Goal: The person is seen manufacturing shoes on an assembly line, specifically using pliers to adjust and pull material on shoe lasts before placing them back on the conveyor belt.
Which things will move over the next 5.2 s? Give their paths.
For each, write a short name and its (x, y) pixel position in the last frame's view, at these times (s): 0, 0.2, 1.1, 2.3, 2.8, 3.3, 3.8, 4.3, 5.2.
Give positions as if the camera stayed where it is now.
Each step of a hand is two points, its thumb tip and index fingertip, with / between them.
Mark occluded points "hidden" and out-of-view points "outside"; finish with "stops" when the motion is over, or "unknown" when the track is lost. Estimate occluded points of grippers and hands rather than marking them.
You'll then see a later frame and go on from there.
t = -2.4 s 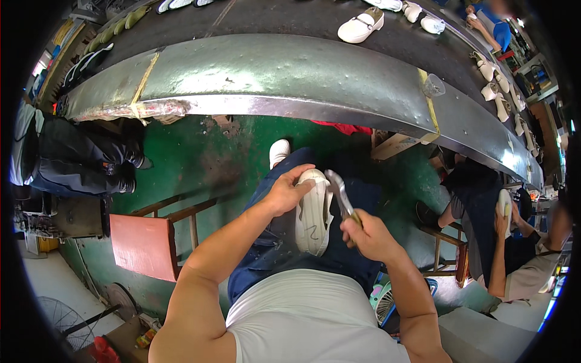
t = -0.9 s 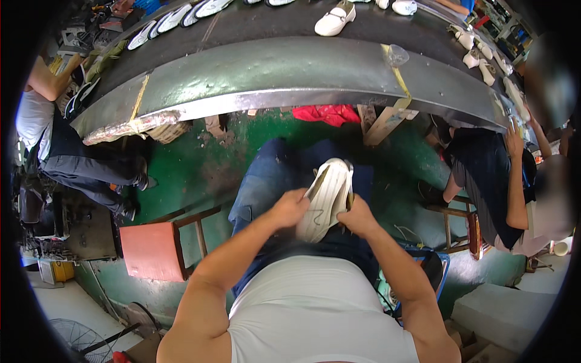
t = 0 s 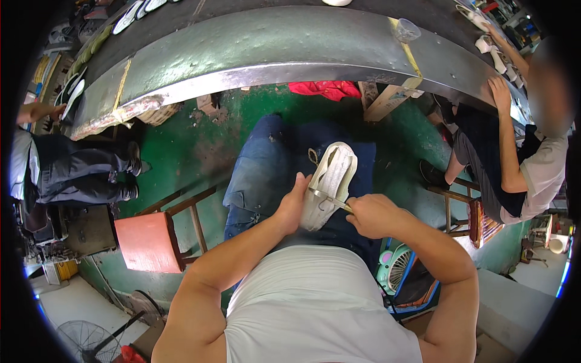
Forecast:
cream loafer on a last: (328, 186) (327, 177) (330, 175) (325, 157) (326, 181) (331, 182) (323, 175) (325, 182) (324, 182)
metal lasting pliers: (332, 201) (325, 206) (357, 186) (370, 186) (355, 190) (354, 181) (337, 182) (354, 192) (353, 200)
left hand: (304, 176)/(320, 178) (299, 171)/(306, 174) (321, 189)/(330, 166) (312, 168)/(306, 120) (321, 180)/(317, 167) (326, 175)/(318, 176) (322, 161)/(322, 155) (337, 167)/(332, 164) (339, 172)/(335, 169)
right hand: (353, 222)/(356, 213) (333, 223)/(339, 217) (365, 209)/(369, 210) (363, 205)/(359, 201) (359, 216)/(358, 211) (363, 195)/(365, 204) (339, 198)/(343, 203) (357, 205)/(350, 211) (363, 216)/(365, 213)

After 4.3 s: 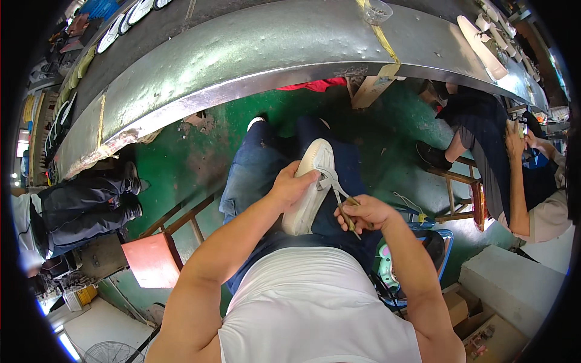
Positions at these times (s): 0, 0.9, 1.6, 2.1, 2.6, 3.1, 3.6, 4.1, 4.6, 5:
cream loafer on a last: (309, 187) (308, 187) (315, 191) (317, 188) (299, 190) outside outside stops
metal lasting pliers: (340, 194) (339, 203) (336, 220) (338, 227) (345, 186) (425, 35) (425, 40) (430, 49) (424, 40) (423, 48)
black shoe with white insole: hidden hidden hidden hidden outside outside outside outside outside (199, 62)
black shoe with white insole: hidden hidden hidden hidden outside outside outside outside outside (164, 52)
left hand: (318, 171)/(315, 166) (321, 176)/(319, 171) (316, 199)/(308, 172) (310, 218)/(292, 182) (290, 210)/(289, 181) outside outside outside outside/(220, 2) (169, 103)/(153, 87)
right hand: (343, 208)/(337, 214) (350, 219)/(353, 214) (349, 231)/(353, 228) (353, 242)/(359, 242) (354, 204)/(358, 195) (430, 46)/(440, 41) (429, 52)/(441, 46) (432, 60)/(444, 52) (428, 52)/(439, 46) (419, 63)/(434, 54)

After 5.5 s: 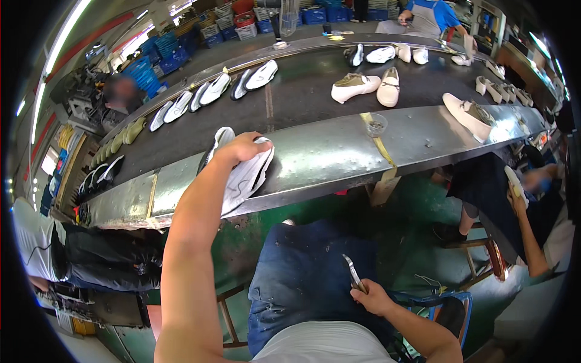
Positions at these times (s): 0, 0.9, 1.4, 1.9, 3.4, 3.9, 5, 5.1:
metal lasting pliers: (354, 274) (342, 276) (332, 254) (336, 264) (362, 279) (341, 287) (360, 257) (356, 252)
black shoe with white insole: (247, 177) (321, 278) (319, 270) (321, 274) (337, 275) (341, 273) (338, 269) (340, 267)
left hand: (271, 146)/(260, 139) (317, 259)/(316, 238) (306, 248)/(308, 230) (317, 247)/(315, 233) (321, 290)/(327, 262) (330, 297)/(319, 272) (331, 281)/(338, 263) (333, 280)/(342, 262)
right hand: (351, 292)/(354, 292) (344, 296)/(340, 293) (335, 265)/(338, 260) (352, 282)/(357, 278) (352, 285)/(356, 278) (360, 291)/(358, 282) (367, 274)/(374, 270) (360, 270)/(363, 266)

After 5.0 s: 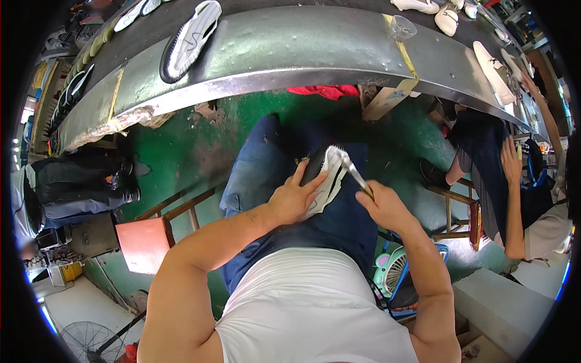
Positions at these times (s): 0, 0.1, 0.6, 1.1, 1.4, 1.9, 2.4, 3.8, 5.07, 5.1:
metal lasting pliers: (353, 172) (349, 165) (370, 188) (365, 192) (343, 204) (324, 193) (328, 186) (323, 218) (335, 228) (334, 229)
black shoe with white insole: (323, 181) (325, 180) (319, 184) (306, 187) (312, 191) (312, 192) (315, 189) (315, 192) (323, 192) (321, 194)
left hand: (314, 195)/(325, 174) (316, 195)/(330, 174) (299, 214)/(299, 171) (334, 149)/(324, 144) (295, 194)/(297, 187) (295, 179)/(305, 174) (311, 183)/(303, 163) (321, 189)/(319, 175) (314, 207)/(305, 177) (311, 213)/(301, 184)
right hand: (359, 195)/(365, 192) (352, 188)/(355, 184) (359, 210)/(359, 206) (362, 213)/(363, 210) (354, 226)/(352, 210) (339, 216)/(346, 211) (334, 208)/(340, 207) (341, 233)/(344, 217) (347, 243)/(350, 239) (347, 243)/(350, 239)

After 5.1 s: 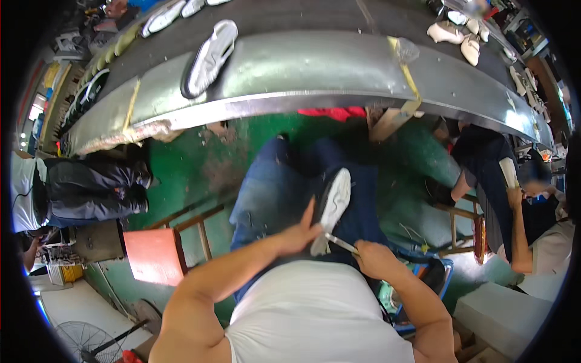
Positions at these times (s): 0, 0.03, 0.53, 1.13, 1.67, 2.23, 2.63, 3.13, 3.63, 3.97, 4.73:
metal lasting pliers: (341, 243) (341, 244) (344, 215) (347, 215) (350, 210) (357, 214) (331, 212) (321, 196) (325, 212) (351, 204) (355, 175)
black shoe with white insole: (330, 209) (328, 211) (318, 206) (305, 2) (307, 10) stops
black shoe with white insole: (209, 59) (209, 59) (209, 59) (209, 59) (210, 58) (282, 184) (303, 209) (298, 209) (299, 207) (314, 245) (317, 207)
left hand: (322, 222)/(313, 194) (319, 228)/(310, 200) (313, 224)/(303, 194) (301, 5)/outside (230, 33)/(219, 30) (283, 162)/(277, 130) (304, 189)/(304, 165) (298, 180)/(300, 164) (299, 180)/(296, 161) (311, 267)/(312, 222) (315, 207)/(311, 189)
right hand: (353, 258)/(356, 253) (354, 257)/(356, 254) (350, 234)/(355, 237) (353, 224)/(347, 233) (356, 218)/(346, 228) (353, 230)/(350, 228) (335, 241)/(331, 232) (324, 213)/(327, 207) (340, 229)/(339, 214) (332, 233)/(334, 217) (333, 203)/(344, 191)

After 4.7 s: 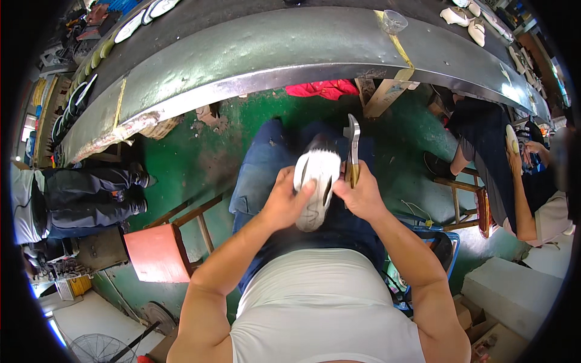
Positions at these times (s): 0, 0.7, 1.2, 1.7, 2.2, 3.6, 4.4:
metal lasting pliers: (352, 150) (353, 173) (365, 182) (337, 201) (338, 200) (337, 187) (363, 190)
black shoe with white insole: (316, 186) (325, 189) (327, 189) (334, 189) (325, 183) (326, 182) (326, 189)
left hand: (314, 187)/(308, 168) (312, 177)/(309, 180) (315, 211)/(318, 181) (318, 196)/(321, 182) (304, 177)/(307, 174) (319, 219)/(307, 172) (331, 187)/(320, 162)
right hand: (332, 180)/(343, 168) (337, 199)/(344, 189) (359, 203)/(360, 197) (364, 216)/(362, 206) (348, 218)/(350, 206) (345, 206)/(350, 204) (368, 209)/(365, 204)

